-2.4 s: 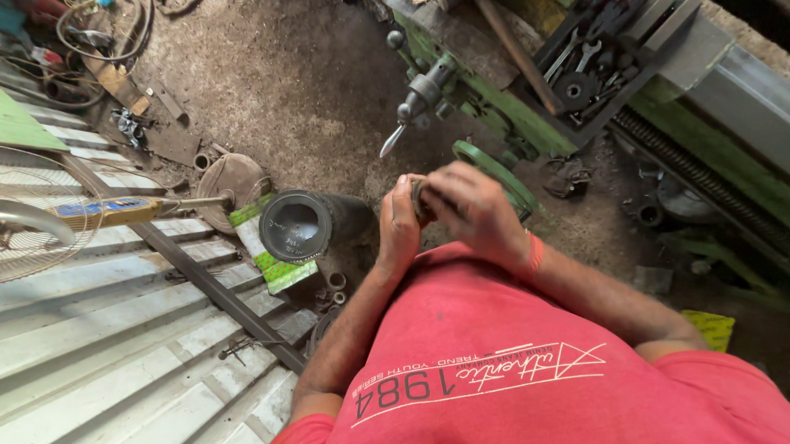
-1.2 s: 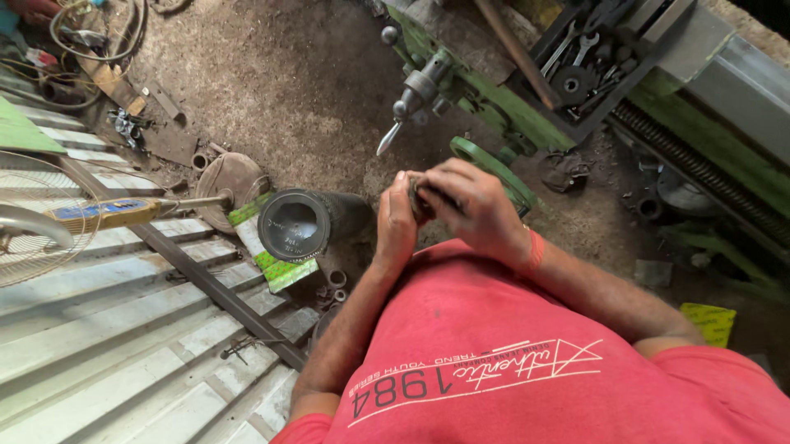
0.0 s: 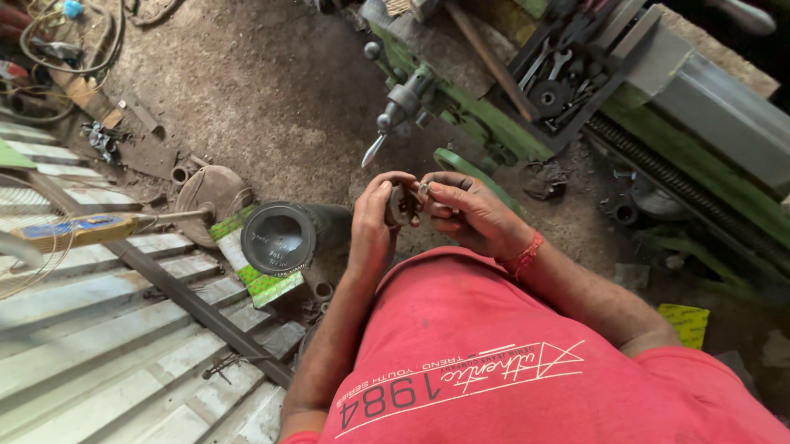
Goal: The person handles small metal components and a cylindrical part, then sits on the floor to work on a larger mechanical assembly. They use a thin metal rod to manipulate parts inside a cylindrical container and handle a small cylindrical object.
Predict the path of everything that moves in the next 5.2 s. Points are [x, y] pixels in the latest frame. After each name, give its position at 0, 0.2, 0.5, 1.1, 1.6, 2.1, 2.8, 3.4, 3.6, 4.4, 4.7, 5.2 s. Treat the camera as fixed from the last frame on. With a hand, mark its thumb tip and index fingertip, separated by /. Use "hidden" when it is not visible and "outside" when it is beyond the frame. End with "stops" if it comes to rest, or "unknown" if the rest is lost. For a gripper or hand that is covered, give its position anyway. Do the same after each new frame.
round dark metal ring part: [400, 205] [395, 198] [392, 201] [370, 198] [382, 207] [372, 211] [380, 222] [402, 230] [400, 226] [400, 223] [407, 220] [431, 228]
small steel cylindrical plunger: [423, 190] [433, 178] [426, 186] [425, 195] [423, 193] [423, 191] [419, 199] [422, 201] [423, 198] [432, 199] [443, 203] [469, 220]
left hand: [383, 183]/[410, 178] [410, 188]/[417, 170] [424, 192]/[420, 179] [394, 182]/[396, 177] [408, 197]/[409, 189] [394, 192]/[389, 190] [411, 207]/[415, 196] [405, 202]/[416, 194] [407, 201]/[417, 195] [418, 210]/[421, 189] [437, 214]/[438, 199] [458, 228]/[466, 218]
right hand: [436, 185]/[428, 189] [446, 172]/[434, 184] [438, 179]/[421, 185] [436, 188]/[428, 201] [432, 185]/[423, 198] [429, 188]/[426, 196] [424, 205]/[419, 200] [428, 205]/[424, 196] [429, 206]/[425, 195] [446, 200]/[437, 194] [455, 204]/[443, 203] [472, 224]/[463, 233]

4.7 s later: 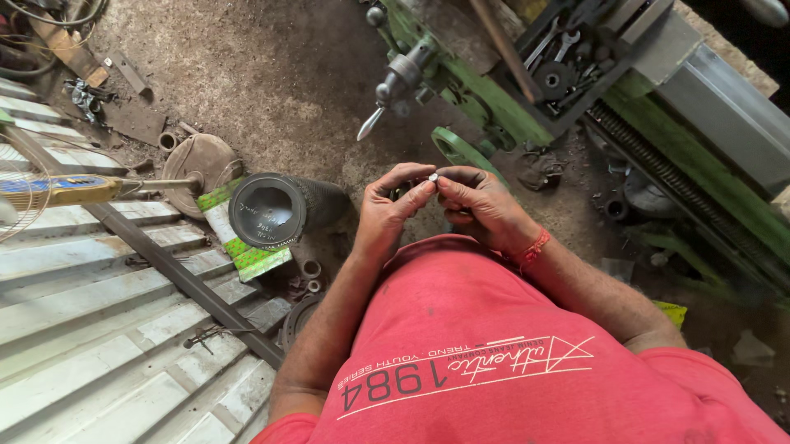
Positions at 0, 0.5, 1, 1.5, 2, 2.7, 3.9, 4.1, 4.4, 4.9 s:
round dark metal ring part: [397, 192] [422, 202] [491, 265] [659, 361] outside outside outside outside outside hidden
small steel cylindrical plunger: [434, 178] [460, 196] [596, 296] [730, 396] outside outside hidden hidden hidden hidden
left hand: [428, 187]/[430, 172] [449, 203]/[457, 194] [509, 241]/[518, 241] [694, 348]/[696, 345] outside outside outside outside outside outside
right hand: [447, 179]/[435, 178] [463, 201]/[453, 209] [520, 287]/[513, 279] [677, 392]/[675, 376] outside outside outside outside outside outside

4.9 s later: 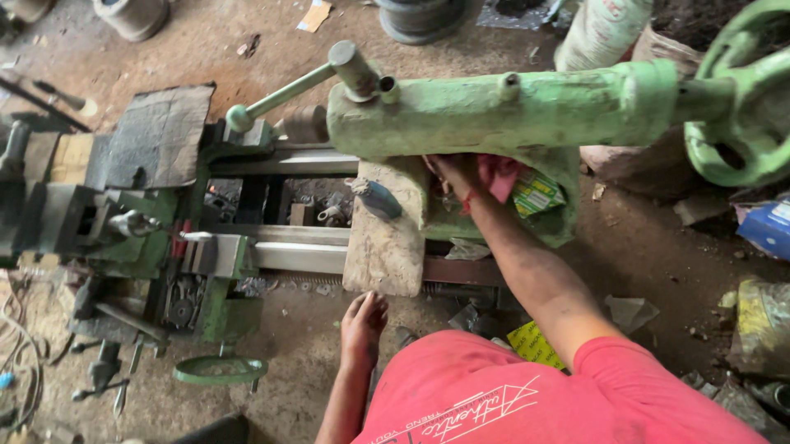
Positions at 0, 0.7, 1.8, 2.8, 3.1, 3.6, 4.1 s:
small steel cylindrical plunger: hidden [373, 337] outside outside outside outside outside
left hand: [370, 299]/[374, 295] [372, 338]/[380, 335] outside [6, 383]/[32, 370] outside outside outside
right hand: [427, 153]/[439, 137] [379, 349]/[368, 331] outside outside outside outside outside

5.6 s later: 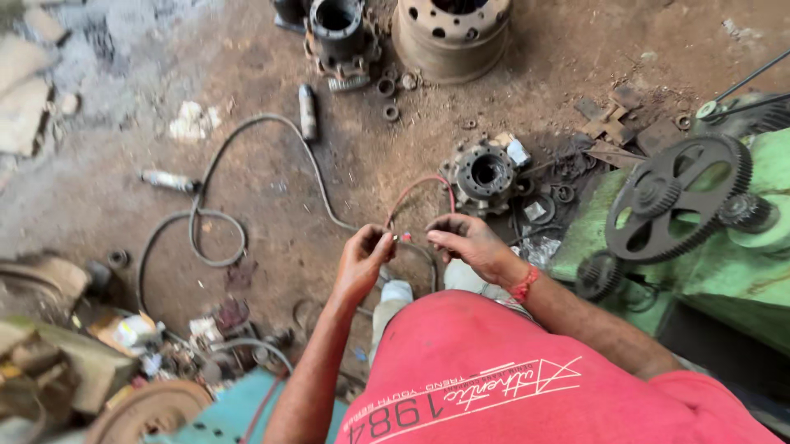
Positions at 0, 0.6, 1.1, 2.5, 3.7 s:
small steel cylindrical plunger: [436, 243] [449, 102] outside outside outside
left hand: [389, 236]/[391, 239] [369, 82]/[368, 84] outside outside outside
right hand: [434, 236]/[427, 230] [446, 107]/[448, 97] outside outside outside

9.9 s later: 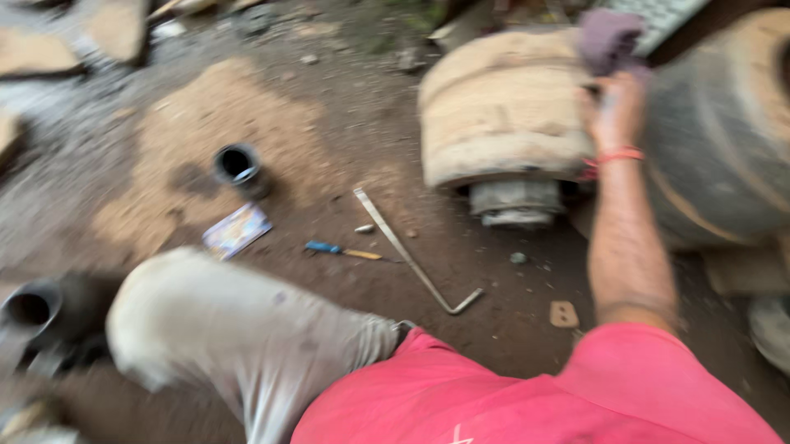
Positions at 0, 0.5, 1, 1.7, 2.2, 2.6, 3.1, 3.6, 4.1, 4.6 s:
small steel cylindrical plunger: hidden outside outside outside [27, 422] outside hidden hidden hidden hidden
thin metal rods: hidden hidden hidden outside outside [21, 265] [102, 246] [70, 286] [71, 307] hidden
dark cylindrical jack body with handle: [56, 321] [56, 321] [56, 321] [56, 321] [56, 321] [56, 321] [56, 321] [68, 326] [64, 326] [67, 336]
left hand: outside outside outside outside outside [16, 441]/[41, 431] outside outside/[11, 303] outside/[25, 307] outside/[33, 305]

